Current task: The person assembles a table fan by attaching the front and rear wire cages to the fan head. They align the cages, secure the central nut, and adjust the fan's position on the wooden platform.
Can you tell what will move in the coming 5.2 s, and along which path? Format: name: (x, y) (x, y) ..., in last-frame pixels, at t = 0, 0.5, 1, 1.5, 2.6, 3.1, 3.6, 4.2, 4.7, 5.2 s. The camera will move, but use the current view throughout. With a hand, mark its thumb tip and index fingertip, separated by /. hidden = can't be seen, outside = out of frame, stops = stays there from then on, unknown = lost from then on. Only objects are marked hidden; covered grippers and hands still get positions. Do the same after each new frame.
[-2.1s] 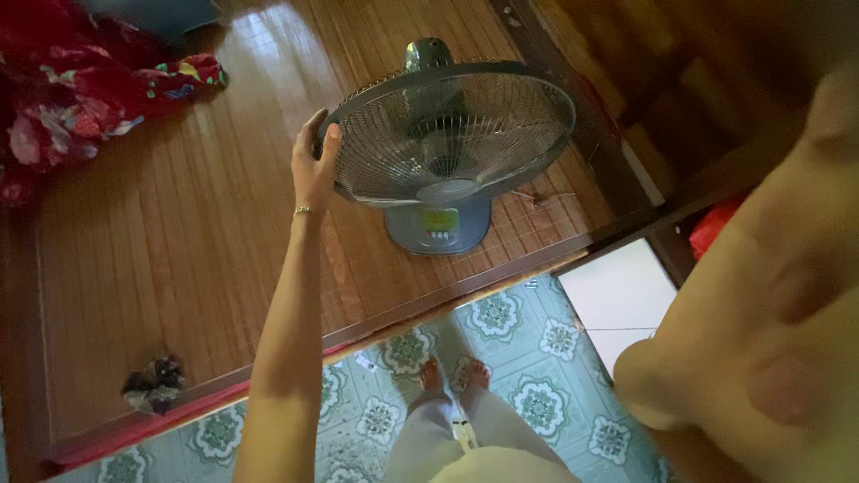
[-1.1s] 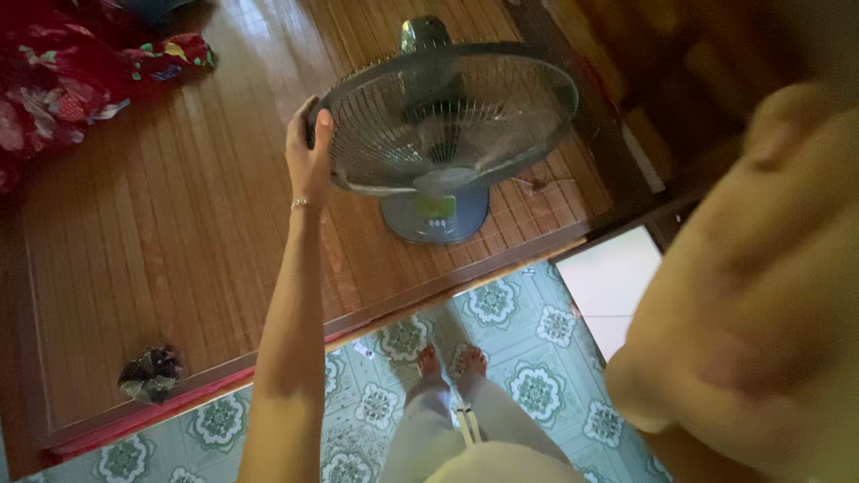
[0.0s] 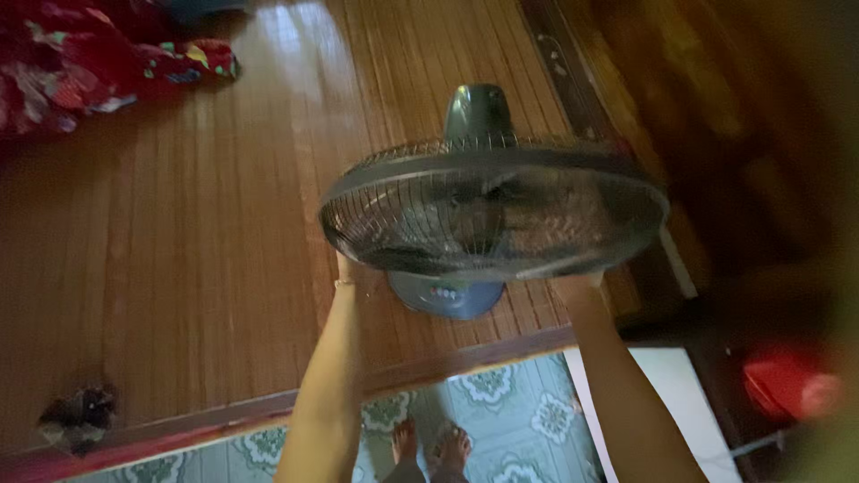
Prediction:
table fan with blue base: (472, 208) (469, 211) (476, 204) (497, 199) (505, 200) (505, 194) (501, 195) (503, 198) (500, 193) (493, 189)
front wire fan cage: (493, 220) (490, 229) (491, 220) (540, 211) (534, 219) (531, 209) (540, 207) (532, 211) (532, 204) (530, 199)
left hand: (339, 222)/(369, 207) (343, 224)/(361, 210) (312, 203)/(338, 191) (403, 215)/(373, 130) (369, 172)/(387, 149) (361, 169)/(379, 147) (361, 168)/(380, 149) (290, 220)/(310, 196) (348, 216)/(361, 209) (351, 237)/(348, 221)
right hand: (554, 236)/(561, 227) (538, 223)/(548, 214) (477, 268)/(495, 253) (479, 224)/(459, 216) (427, 221)/(417, 205) (434, 229)/(414, 215) (511, 232)/(479, 210) (502, 229)/(473, 212) (488, 226)/(464, 211) (493, 224)/(472, 214)

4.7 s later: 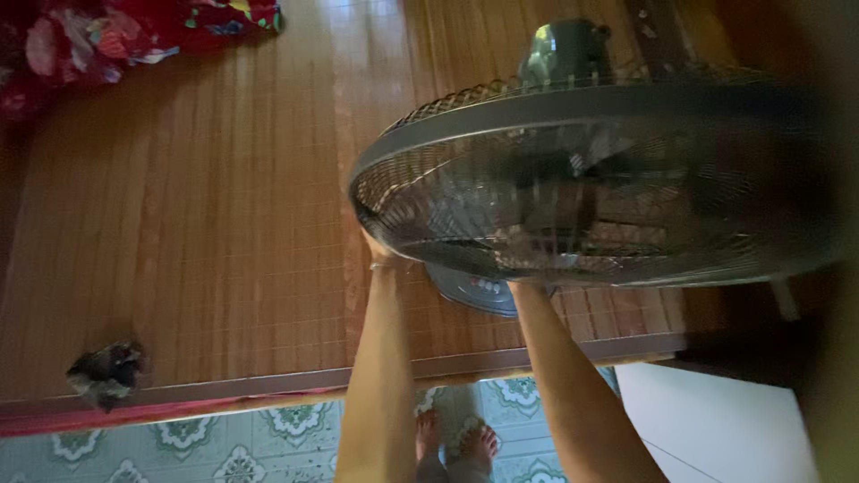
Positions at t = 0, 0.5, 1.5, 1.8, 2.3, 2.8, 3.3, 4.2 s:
table fan with blue base: (553, 182) (546, 177) (511, 179) (520, 185) (532, 195) (531, 184) (604, 208) (592, 206)
front wire fan cage: (591, 199) (589, 193) (553, 193) (559, 201) (575, 212) (570, 208) (654, 223) (572, 238)
left hand: (379, 195)/(394, 188) (381, 220)/(378, 202) (369, 244)/(402, 219) (393, 241)/(442, 212) (429, 216)/(435, 199) (410, 227)/(427, 212) (496, 64)/(500, 22) outside/(790, 197)
right hand: (535, 219)/(508, 200) (541, 218)/(517, 204) (331, 250)/(330, 197) (359, 251)/(382, 188) (355, 226)/(376, 195) (349, 218)/(355, 186) (727, 343)/(715, 332) (656, 248)/(656, 225)

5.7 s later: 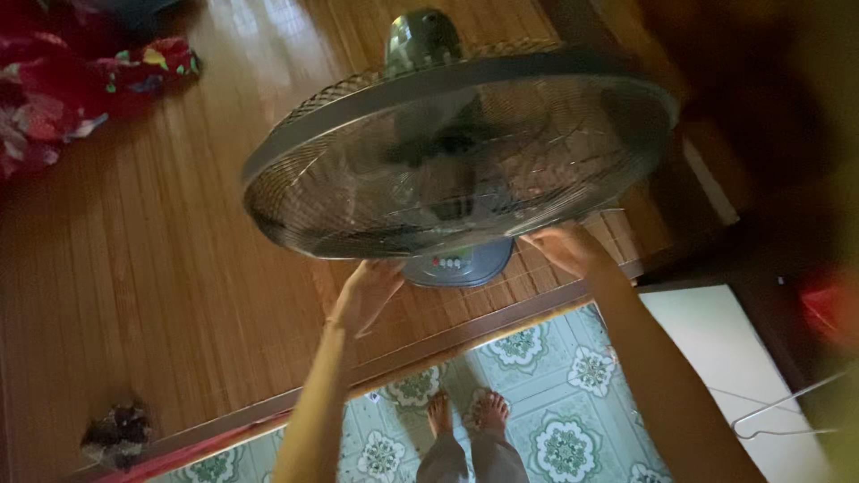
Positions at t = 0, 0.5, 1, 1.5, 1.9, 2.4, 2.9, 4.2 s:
table fan with blue base: (446, 158) (453, 151) (457, 152) (468, 148) (478, 139) (476, 143) (482, 156) (480, 164)
front wire fan cage: (463, 172) (475, 153) (478, 165) (498, 148) (519, 135) (518, 145) (521, 174) (528, 178)
left hand: (370, 261)/(389, 246) (356, 217)/(375, 207) (363, 210)/(381, 203) (340, 229)/(350, 213) (288, 215)/(300, 195) (302, 203)/(313, 187) (305, 214)/(320, 197) (347, 238)/(355, 229)
right hand: (533, 229)/(522, 226) (533, 178)/(522, 171) (541, 176)/(528, 168) (548, 174)/(534, 167) (554, 171)/(540, 166) (497, 202)/(478, 196) (438, 203)/(420, 195) (582, 221)/(582, 212)

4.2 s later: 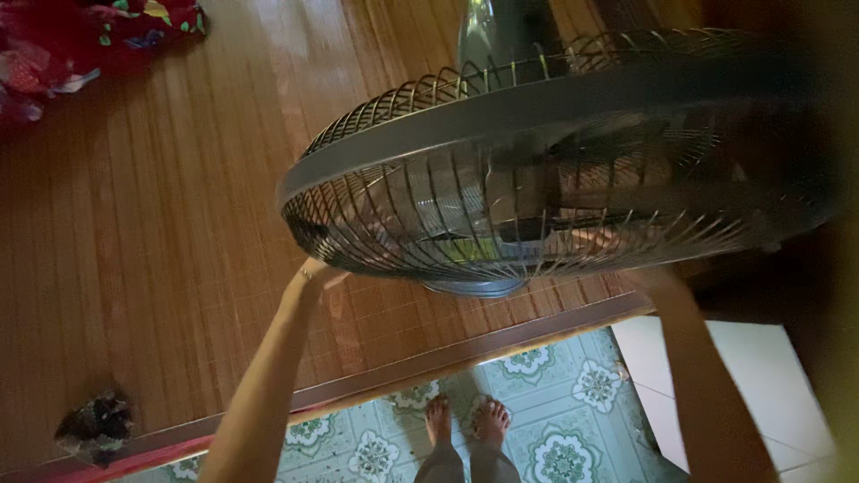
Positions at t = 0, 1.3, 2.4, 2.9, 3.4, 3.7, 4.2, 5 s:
table fan with blue base: (507, 174) (516, 160) (531, 165) (485, 185) (488, 170) (512, 187) (514, 189) (514, 177)
front wire fan cage: (557, 195) (569, 179) (561, 196) (488, 213) (484, 208) (513, 223) (520, 219) (518, 212)
left hand: (363, 243)/(371, 233) (418, 239)/(424, 226) (400, 237)/(405, 226) (388, 262)/(373, 245) (611, 156)/(576, 103) (727, 187)/(662, 122) (754, 166)/(674, 110) (727, 142)/(649, 86)
right hand: (607, 244)/(606, 235) (629, 222)/(631, 217) (581, 227)/(581, 224) (526, 258)/(534, 237) (492, 236)/(489, 234) (504, 231)/(498, 217) (508, 232)/(498, 224) (540, 213)/(527, 217)

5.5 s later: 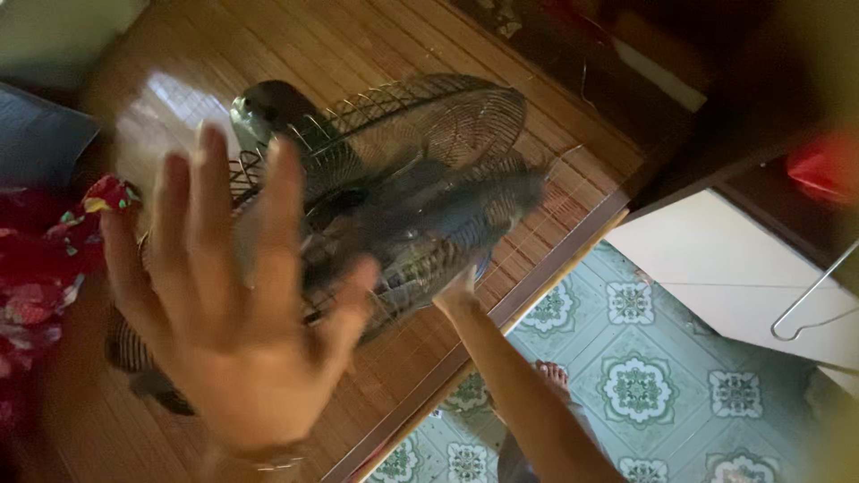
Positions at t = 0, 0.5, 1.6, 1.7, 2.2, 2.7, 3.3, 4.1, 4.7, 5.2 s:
front wire fan cage: (376, 275) (447, 412) outside outside outside (444, 381) (445, 437) outside (359, 359) (315, 342)
left hand: (361, 261)/(277, 151) outside/(383, 481) outside outside outside outside outside outside (190, 409)/(213, 390) (156, 425)/(161, 405)
right hand: (437, 244)/(430, 258) (503, 288)/(495, 311) (529, 382)/(538, 384) (521, 376)/(535, 381) (506, 385)/(542, 383) (708, 308)/(679, 278) (709, 265)/(646, 223) (482, 384)/(543, 393) (429, 192)/(487, 198) (429, 143)/(469, 180)

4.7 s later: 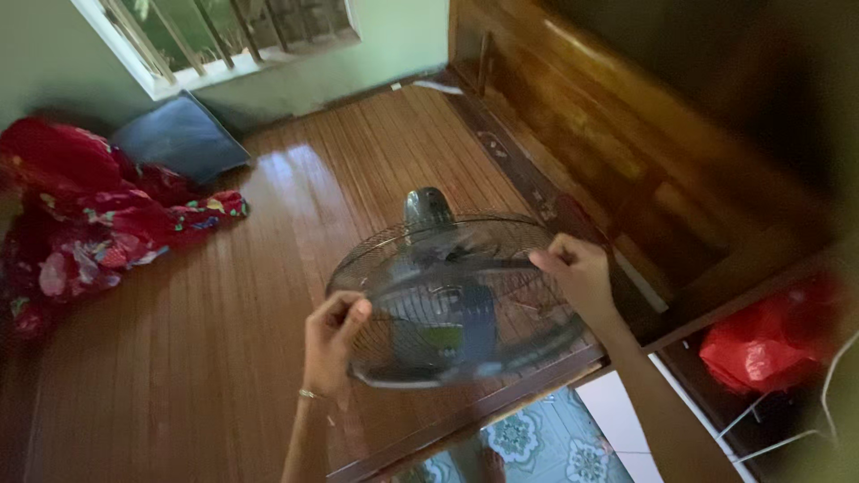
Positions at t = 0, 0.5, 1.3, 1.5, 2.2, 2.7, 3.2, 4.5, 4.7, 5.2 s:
front wire fan cage: (463, 322) (449, 300) (451, 398) (453, 420) (449, 431) (418, 435) (405, 400) (472, 411) (478, 416) (496, 406)
left hand: (369, 306)/(371, 308) (364, 300)/(356, 296) (314, 427)/(339, 459) (306, 443)/(330, 475) outside/(375, 476) (269, 461)/outside (211, 451)/(252, 439) (371, 367)/(370, 389) (394, 393)/(405, 400) (382, 397)/(391, 392)
right hand: (533, 255)/(557, 270) (539, 236)/(549, 261) (622, 369)/(621, 410) (636, 407)/(633, 453) (428, 412)/(449, 435) (553, 369)/(563, 372) (580, 366)/(555, 351) (573, 395)/(569, 393) (580, 394)/(572, 392) (610, 405)/(599, 387)

